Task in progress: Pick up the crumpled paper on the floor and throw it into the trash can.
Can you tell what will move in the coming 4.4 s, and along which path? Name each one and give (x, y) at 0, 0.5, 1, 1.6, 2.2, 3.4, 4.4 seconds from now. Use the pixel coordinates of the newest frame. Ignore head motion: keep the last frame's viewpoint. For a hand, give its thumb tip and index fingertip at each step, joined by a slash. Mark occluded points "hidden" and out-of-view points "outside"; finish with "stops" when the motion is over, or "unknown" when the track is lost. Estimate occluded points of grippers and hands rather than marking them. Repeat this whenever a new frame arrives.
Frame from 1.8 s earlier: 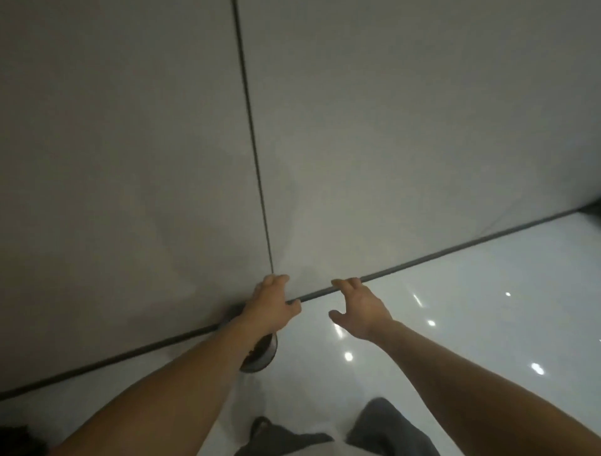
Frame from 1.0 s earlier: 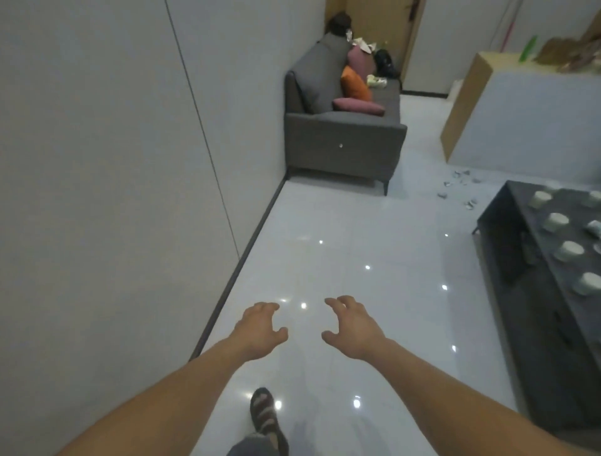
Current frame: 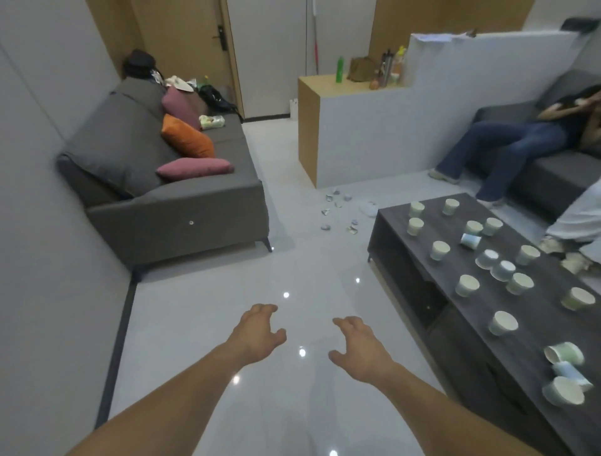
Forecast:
crumpled green and white paper cup: (352, 229) (352, 229) (352, 229) (352, 229) (352, 229) (327, 223) (303, 178)
crumpled blue and white paper cup: (326, 228) (326, 228) (326, 228) (326, 228) (326, 228) (326, 228) (313, 174)
left hand: (284, 329)/(273, 304) (304, 219)/(297, 209) (323, 167)/(318, 163) (335, 147)/(330, 148) (336, 193)/(332, 194) (331, 213)/(328, 214) (307, 168)/(301, 169)
right hand: (330, 349)/(336, 316) (332, 232)/(338, 216) (342, 180)/(347, 171) (351, 155)/(355, 151) (348, 200)/(350, 199) (330, 222)/(329, 216) (313, 174)/(310, 172)

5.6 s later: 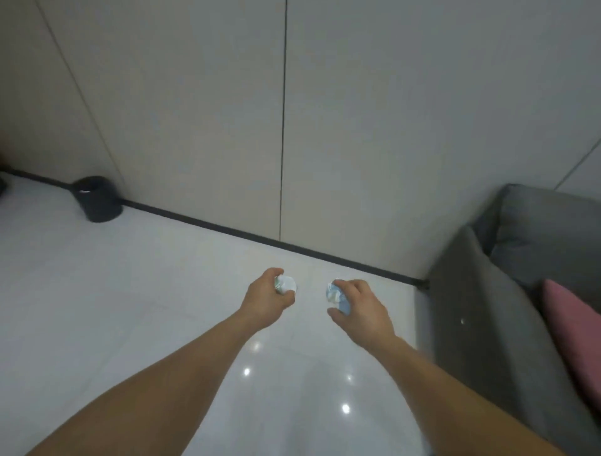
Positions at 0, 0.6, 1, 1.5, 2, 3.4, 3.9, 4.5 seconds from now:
crumpled green and white paper cup: (285, 284) (158, 215) (107, 190) (57, 157) (37, 132) (79, 177) hidden hidden
crumpled blue and white paper cup: (338, 297) (205, 218) (149, 181) (94, 152) (63, 124) (85, 172) hidden hidden
left hand: (292, 292)/(282, 269) (162, 214)/(151, 203) (111, 183)/(96, 177) (58, 150)/(45, 146) (38, 123)/(26, 119) (74, 168)/(74, 169) (73, 177)/(70, 179) (33, 119)/(36, 119)
right hand: (330, 309)/(335, 281) (200, 226)/(200, 209) (146, 186)/(141, 173) (91, 157)/(88, 147) (61, 126)/(57, 120) (80, 170)/(83, 168) (82, 178)/(87, 174) (41, 125)/(56, 123)

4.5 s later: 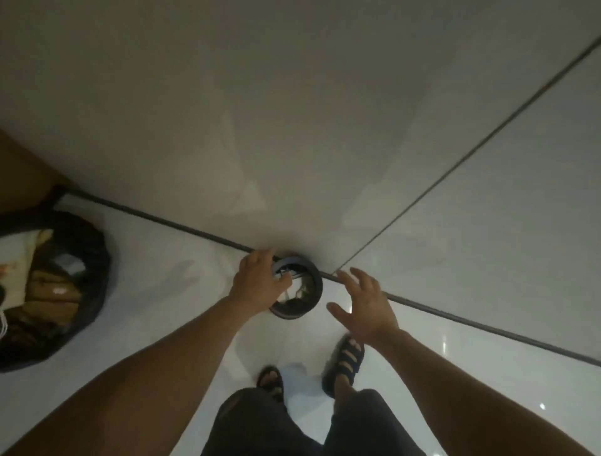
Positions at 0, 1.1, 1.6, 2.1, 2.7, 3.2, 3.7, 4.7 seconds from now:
left hand: (290, 273)/(270, 245) outside outside outside unknown
right hand: (328, 302)/(339, 269) outside outside unknown

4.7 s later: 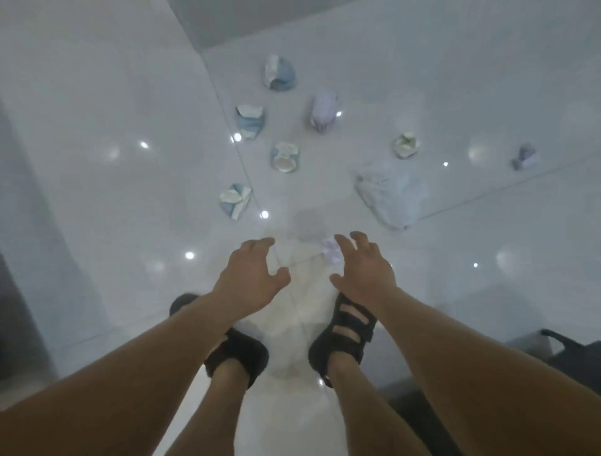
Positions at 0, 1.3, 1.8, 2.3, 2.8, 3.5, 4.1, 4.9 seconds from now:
small crumpled lilac paper: (331, 249) (193, 270) (117, 264) hidden hidden hidden hidden hidden
crumpled blue and white paper cup: (236, 200) (230, 201) (145, 233) hidden hidden hidden hidden hidden
left hand: (289, 266)/(272, 235) (183, 265)/(188, 262) (79, 264)/(85, 261) unknown
right hand: (332, 274)/(337, 234) (231, 215)/(222, 186) (146, 251)/(124, 209) unknown

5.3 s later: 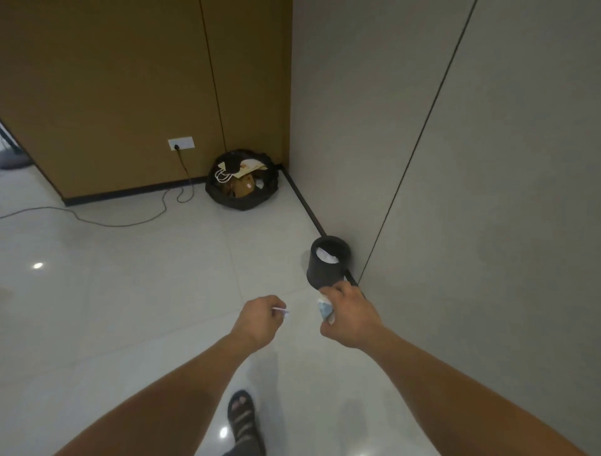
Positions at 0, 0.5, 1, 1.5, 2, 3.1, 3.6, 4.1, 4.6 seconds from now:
small crumpled lilac paper: (280, 310) (289, 211) (322, 205) (326, 246) hidden hidden hidden hidden hidden
crumpled blue and white paper cup: (326, 308) (317, 225) (337, 217) (335, 242) hidden hidden hidden hidden hidden
left hand: (281, 311)/(285, 313) (289, 210)/(290, 211) (322, 204)/(322, 205) (326, 246)/(327, 246) (325, 228)/(324, 222) (357, 192)/(373, 190) (370, 315)/(403, 326) outside unknown
right hand: (326, 321)/(322, 287) (310, 233)/(318, 214) (330, 220)/(338, 211) (331, 248)/(336, 238) (334, 235)/(340, 226) (358, 206)/(386, 203) (344, 347)/(384, 378) outside unknown

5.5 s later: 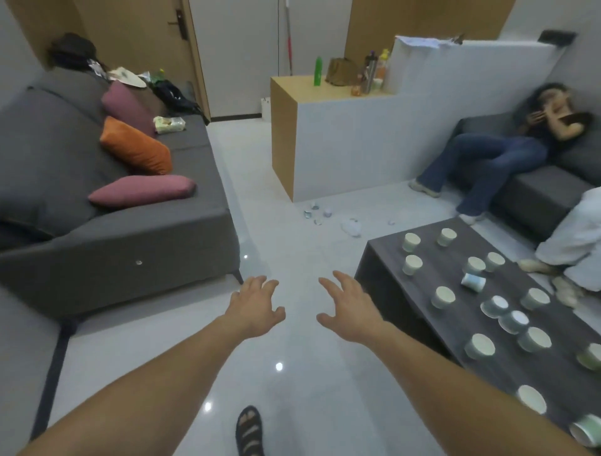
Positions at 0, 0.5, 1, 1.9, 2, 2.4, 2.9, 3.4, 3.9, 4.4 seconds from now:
crumpled white paper cup with pale blue patches: (317, 222) (317, 222) (317, 222) (317, 222) (317, 222) (317, 222) (316, 223) (304, 215) (297, 222) (281, 186)
crumpled blue and white paper cup: (307, 214) (307, 214) (307, 214) (307, 214) (307, 214) (307, 214) (307, 214) (307, 214) (308, 219) (290, 186)
left hand: (283, 306)/(274, 278) (302, 207)/(299, 193) (318, 160)/(313, 152) (314, 139)/(309, 137) (315, 146)/(310, 145) (313, 196)/(308, 197) (311, 220)/(306, 222) (305, 215)/(304, 216) (297, 222)/(296, 224) (282, 187)/(281, 188)
right hand: (317, 313)/(323, 276) (328, 225)/(336, 204) (339, 172)/(342, 159) (327, 150)/(327, 145) (328, 155)/(326, 151) (321, 203)/(321, 199) (318, 225)/(317, 222) (307, 218)/(304, 214) (309, 220)/(305, 217) (292, 186)/(286, 184)

